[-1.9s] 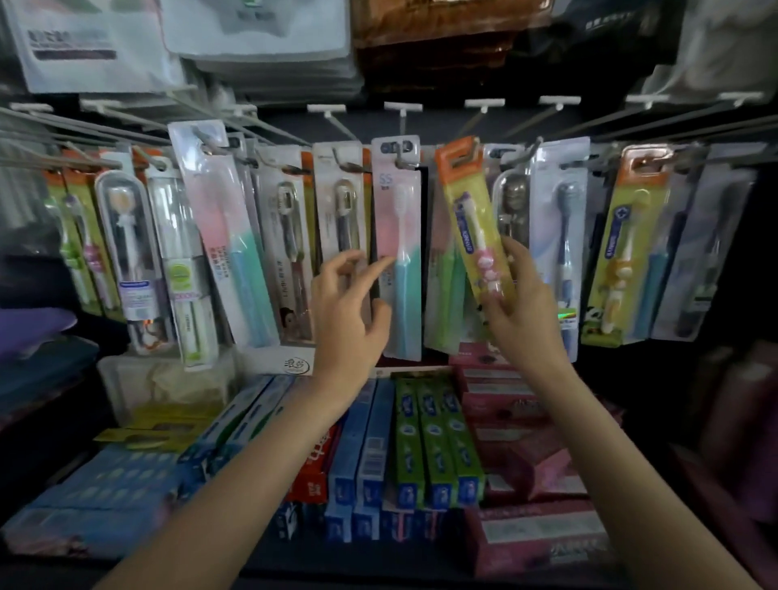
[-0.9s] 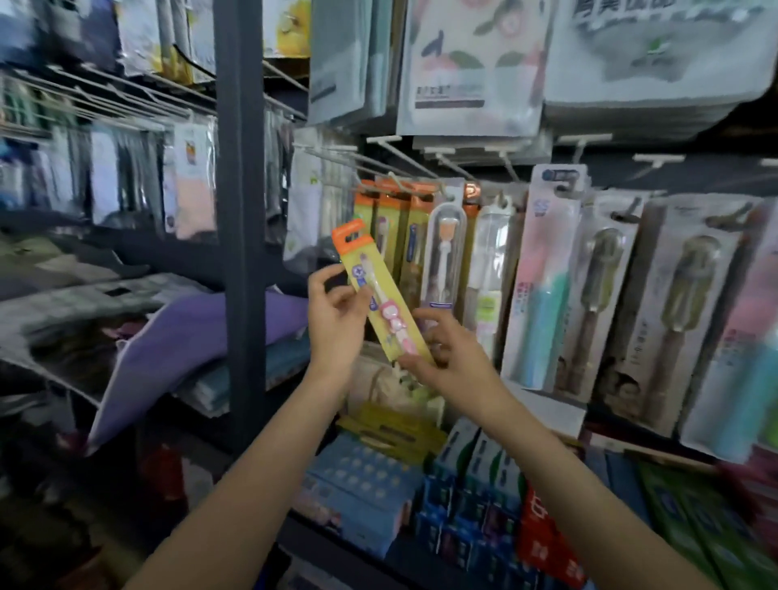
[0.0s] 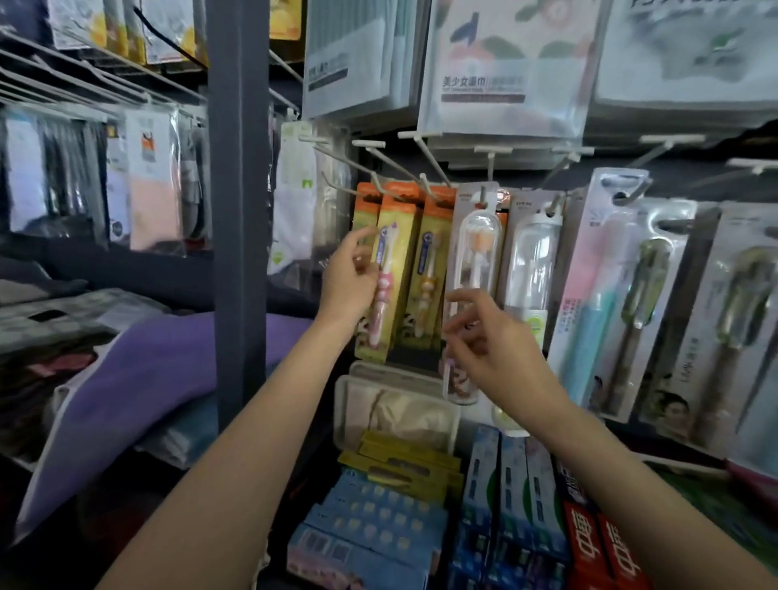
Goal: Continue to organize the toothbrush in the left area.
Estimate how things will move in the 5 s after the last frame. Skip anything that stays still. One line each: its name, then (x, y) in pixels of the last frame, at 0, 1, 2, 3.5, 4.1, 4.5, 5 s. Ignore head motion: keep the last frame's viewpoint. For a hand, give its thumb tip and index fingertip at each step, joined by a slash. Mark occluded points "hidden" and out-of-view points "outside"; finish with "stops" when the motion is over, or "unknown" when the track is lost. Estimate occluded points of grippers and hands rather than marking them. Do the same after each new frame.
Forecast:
yellow pack with pink kids' toothbrush: (388, 274) (408, 250) stops
yellow pack with orange kids' toothbrush: outside outside outside outside (559, 328) (378, 292) (393, 289)
left hand: (371, 262)/(377, 229) outside/(767, 296) outside outside (535, 324)/(538, 305) (360, 275)/(351, 239) (370, 261)/(364, 238)
right hand: (444, 333)/(439, 293) outside outside outside (588, 391)/(580, 319) (433, 327)/(430, 272) (478, 301)/(471, 252)

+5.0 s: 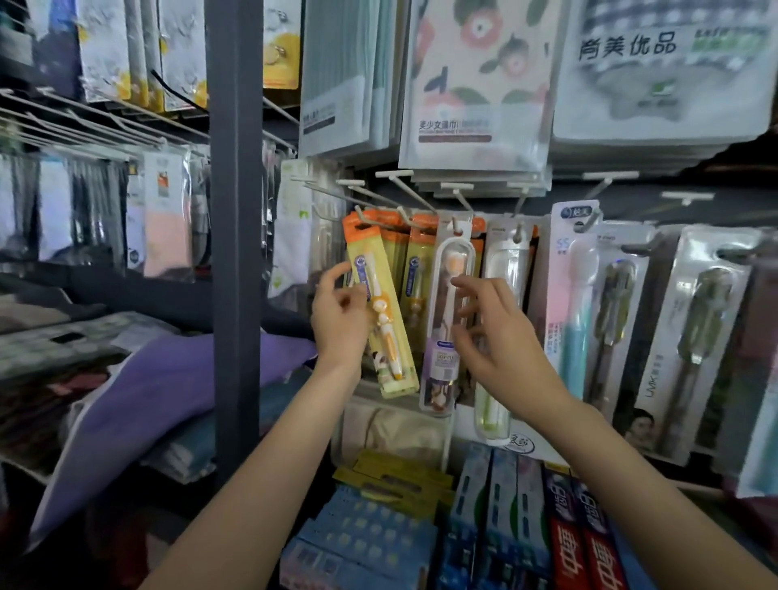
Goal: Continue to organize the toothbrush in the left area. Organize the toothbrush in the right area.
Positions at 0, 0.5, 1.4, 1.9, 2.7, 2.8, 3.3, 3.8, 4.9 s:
yellow pack with orange kids' toothbrush: (381, 310) (409, 328) (415, 275) (415, 295) stops
pink-teal pack with blue toothbrush: (571, 298) (571, 298) (571, 298) (571, 298) (591, 313) (611, 317) (626, 323) outside outside
left hand: (357, 285)/(353, 263) (391, 307)/(386, 288) (412, 262)/(396, 229) (426, 288)/(423, 261) (501, 366)/(496, 321) (510, 364)/(504, 321) (583, 335)/(564, 300) (771, 399)/outside outside
right hand: (452, 320)/(445, 276) (463, 319)/(456, 277) (485, 311)/(476, 277) (538, 318)/(527, 295) (583, 394)/(608, 357) (622, 400)/(650, 359) (701, 384)/(691, 324) (777, 456)/outside outside

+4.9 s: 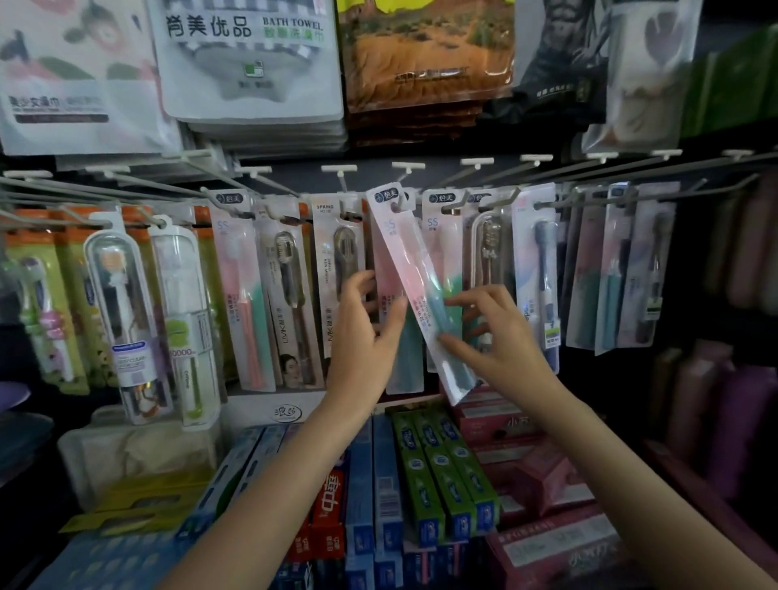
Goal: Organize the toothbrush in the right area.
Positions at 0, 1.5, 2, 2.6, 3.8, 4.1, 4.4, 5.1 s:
pink-teal pack with blue toothbrush: (422, 292) (403, 286) stops
white pack with brown toothbrush: (342, 268) (313, 289) (343, 256) (347, 268) (299, 264) (298, 268) (299, 282) (327, 285)
yellow pack with green kids' toothbrush: hidden (347, 297) hidden hidden (350, 286) (358, 272) (366, 271) (385, 338)
left hand: (408, 299)/(381, 265) (290, 302)/(290, 282) (370, 295)/(366, 263) (311, 300)/(305, 286) (275, 285)/(280, 279) (273, 288)/(282, 278) (280, 293)/(289, 279) (304, 308)/(306, 294)
right hand: (439, 334)/(444, 300) (413, 318)/(428, 274) (482, 332)/(498, 294) (346, 335)/(327, 297) (345, 315)/(366, 278) (363, 309)/(369, 262) (376, 304)/(378, 258) (390, 360)/(392, 310)

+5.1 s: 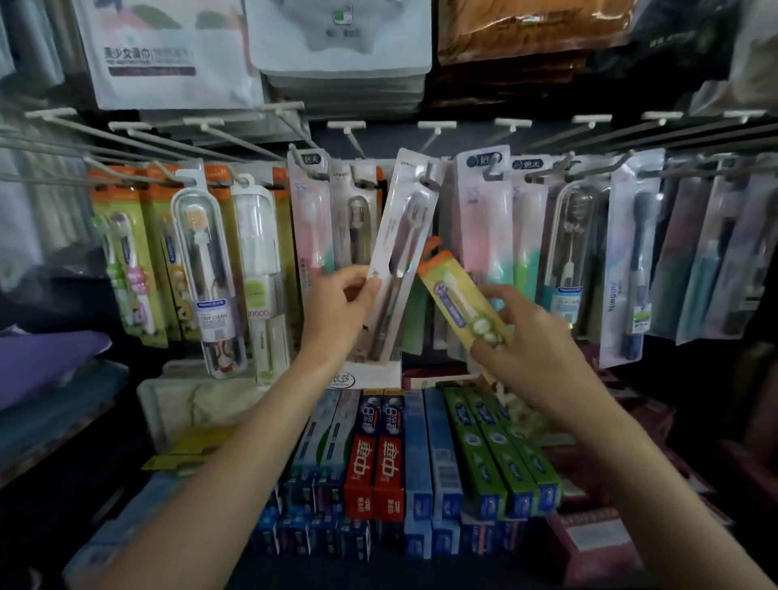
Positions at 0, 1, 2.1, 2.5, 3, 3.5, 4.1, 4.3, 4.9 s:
yellow pack with green kids' toothbrush: (466, 310) (167, 327) (91, 252) (60, 259) stops
yellow pack with green kids' toothbrush: hidden hidden hidden hidden (275, 260) (270, 254) (300, 233) (303, 280) (235, 276)
clear case with orange-headed toothbrush: (209, 277) (209, 277) (209, 277) (209, 277) (197, 251) (189, 245) (193, 240) (193, 239) (210, 269)
clear toothbrush case with green label: (261, 282) (261, 282) (261, 282) (261, 282) (244, 249) (234, 243) (235, 245) (235, 244) (266, 282)
left hand: (376, 276)/(377, 262) (152, 302)/(118, 262) (67, 277)/(50, 227) (243, 250)/(207, 214) (267, 299)/(228, 218) (238, 303)/(213, 221) (240, 303)/(216, 225) (241, 306)/(217, 226) (216, 296)/(187, 253)
right hand: (468, 334)/(471, 282) (200, 345)/(202, 296) (212, 279)/(197, 250) (309, 297)/(306, 273) (308, 317)/(293, 279) (271, 310)/(287, 255) (327, 263)/(320, 215) (333, 295)/(314, 254) (287, 332)/(267, 270)

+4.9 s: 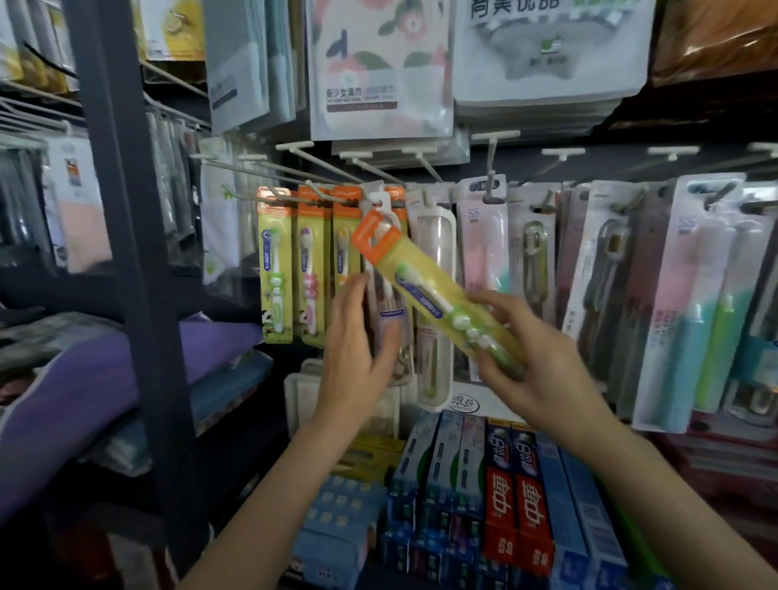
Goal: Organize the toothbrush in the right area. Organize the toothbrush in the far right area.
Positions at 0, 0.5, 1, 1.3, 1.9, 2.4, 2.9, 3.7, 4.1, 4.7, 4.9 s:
yellow pack with green kids' toothbrush: (440, 296) (271, 286) (270, 282) (256, 276) (264, 266) stops
left hand: (396, 310)/(371, 268) (252, 274)/(228, 255) (250, 258)/(248, 221) (244, 254)/(249, 216) (378, 290)/(384, 258) (669, 327)/(696, 288) outside outside outside outside outside
right hand: (468, 354)/(461, 292) (281, 320)/(281, 275) (319, 287)/(307, 269) (332, 281)/(321, 264) (541, 306)/(524, 283) outside outside outside outside outside outside

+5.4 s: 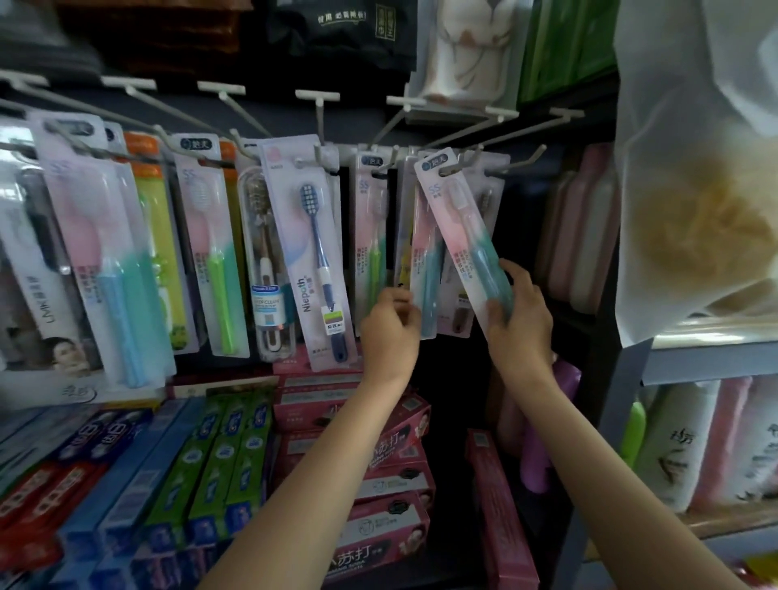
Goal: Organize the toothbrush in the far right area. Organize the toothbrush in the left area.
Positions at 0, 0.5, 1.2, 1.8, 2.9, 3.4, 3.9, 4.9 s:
pink-teal pack with teal toothbrush: (468, 241) (454, 249) (466, 238) (471, 233) (430, 248) hidden hidden hidden
yellow pack with pink kids' toothbrush: hidden hidden (416, 240) (433, 250) (298, 348) outside outside outside
left hand: (410, 303)/(410, 294) (411, 274)/(400, 258) (408, 277)/(396, 262) (424, 270)/(424, 270) (297, 410)/(299, 410) outside outside outside
right hand: (496, 299)/(500, 257) (466, 307)/(480, 268) (478, 308)/(498, 267) (492, 300)/(503, 241) (422, 352)/(419, 302) outside outside outside

